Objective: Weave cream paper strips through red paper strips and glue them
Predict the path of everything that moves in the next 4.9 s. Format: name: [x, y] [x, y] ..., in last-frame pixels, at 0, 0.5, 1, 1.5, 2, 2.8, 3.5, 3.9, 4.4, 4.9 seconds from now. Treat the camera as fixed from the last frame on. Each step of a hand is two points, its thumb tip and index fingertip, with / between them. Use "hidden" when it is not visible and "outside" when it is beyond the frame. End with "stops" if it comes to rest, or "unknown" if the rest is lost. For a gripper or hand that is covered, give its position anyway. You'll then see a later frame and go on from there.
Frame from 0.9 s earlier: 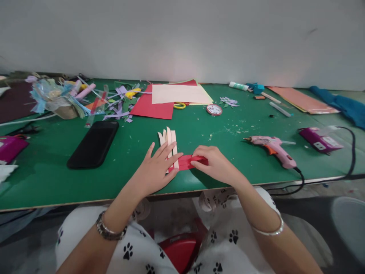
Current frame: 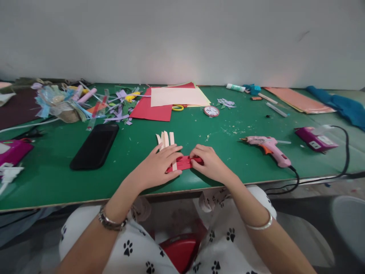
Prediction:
left hand: [181, 171]/[183, 157] [181, 171]/[179, 160] [178, 157]/[178, 158] [179, 170]/[184, 154] [176, 166]/[182, 154] [178, 170]/[180, 160] [177, 170]/[177, 171] [173, 173]/[181, 169] [169, 175]/[180, 167] [168, 189]/[181, 167]

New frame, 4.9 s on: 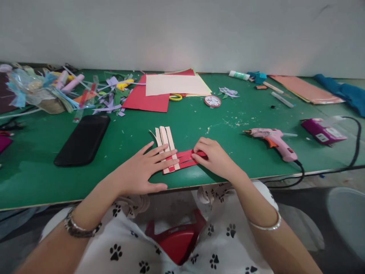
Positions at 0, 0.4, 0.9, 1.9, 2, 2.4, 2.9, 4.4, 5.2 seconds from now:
red and cream woven paper strips: [178, 159] [178, 158] [177, 159] [176, 159] [176, 159] [171, 157] [170, 149] [177, 159] [177, 160]
pink hot glue gun: [275, 138] [275, 138] [275, 138] [275, 138] [275, 138] [275, 138] [275, 138] [233, 140] [213, 145]
left hand: [165, 186]/[179, 162] [165, 188]/[179, 162] [162, 197]/[179, 168] [163, 201]/[180, 171] [163, 202]/[181, 170] [162, 202]/[178, 173] [164, 198]/[177, 167] [163, 189]/[174, 161] [163, 189]/[175, 159]
right hand: [192, 154]/[195, 158] [192, 154]/[195, 157] [192, 154]/[195, 158] [191, 153]/[196, 156] [188, 154]/[192, 157] [166, 162]/[159, 152] [175, 169]/[161, 163] [230, 156]/[237, 144] [214, 158]/[219, 145]

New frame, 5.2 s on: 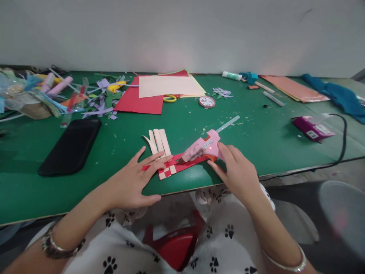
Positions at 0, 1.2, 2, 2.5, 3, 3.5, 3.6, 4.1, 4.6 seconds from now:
red and cream woven paper strips: [173, 163] [173, 163] [174, 162] [174, 163] [159, 141] [170, 162] stops
pink hot glue gun: [209, 146] [217, 143] [242, 138] [268, 132] stops
left hand: [159, 194]/[171, 162] [160, 195]/[171, 163] [159, 192]/[172, 163] [159, 194]/[173, 162] [158, 196]/[170, 180] [157, 196]/[175, 171] [158, 196]/[177, 172] stops
right hand: [210, 160]/[215, 146] [221, 155]/[224, 144] [246, 151]/[245, 139] [259, 133]/[268, 136] [135, 185]/[143, 163] [179, 151]/[173, 150] [184, 151]/[178, 149] [201, 151]/[197, 153] [203, 149]/[197, 150]

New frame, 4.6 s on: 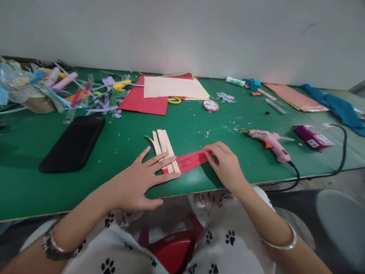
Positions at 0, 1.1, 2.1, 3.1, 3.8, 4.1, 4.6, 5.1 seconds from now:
red and cream woven paper strips: [176, 164] [174, 163] [174, 164] [175, 163] [175, 163] [175, 163] [180, 165] [185, 166]
left hand: [158, 197]/[179, 177] [153, 216]/[167, 176] [156, 214]/[171, 180] [156, 213]/[170, 181] [156, 213]/[170, 181] [156, 213]/[170, 181] [191, 162]/[190, 152] [206, 153]/[199, 158]
right hand: [207, 152]/[201, 153] [207, 153]/[203, 151] [208, 152]/[203, 147] [204, 154]/[206, 154] [210, 151]/[215, 143] [210, 152]/[211, 142] [208, 148]/[207, 138] [210, 148]/[208, 138]

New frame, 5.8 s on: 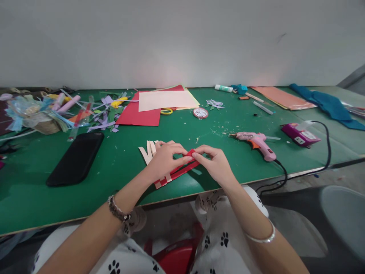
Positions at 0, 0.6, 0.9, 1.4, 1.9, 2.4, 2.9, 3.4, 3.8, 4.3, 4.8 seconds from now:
left hand: [194, 158]/[189, 163] [192, 157]/[188, 165] [192, 157]/[189, 165] [193, 158]/[189, 164] [191, 161]/[187, 165] [192, 160]/[188, 165] [189, 162]/[187, 162] [186, 165]/[184, 167] [187, 168]/[182, 170] stops
right hand: [193, 154]/[192, 156] [192, 155]/[192, 160] [192, 155]/[195, 160] [194, 154]/[193, 155] [199, 151]/[196, 155] [195, 154]/[195, 154] [199, 150]/[198, 154] [200, 150]/[199, 154] [202, 149]/[202, 151] [195, 160]/[197, 143] [195, 157]/[199, 136]

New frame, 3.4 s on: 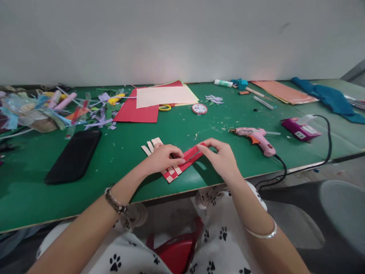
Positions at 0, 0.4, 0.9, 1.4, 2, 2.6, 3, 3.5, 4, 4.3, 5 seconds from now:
right hand: [199, 146]/[198, 150] [201, 145]/[201, 147] [193, 156]/[195, 139] [193, 153]/[197, 132] [205, 146]/[205, 145] [220, 137]/[218, 133] [222, 137]/[217, 138] [234, 128]/[229, 144] [185, 160]/[186, 164] [191, 153]/[193, 160] [198, 148]/[198, 151]

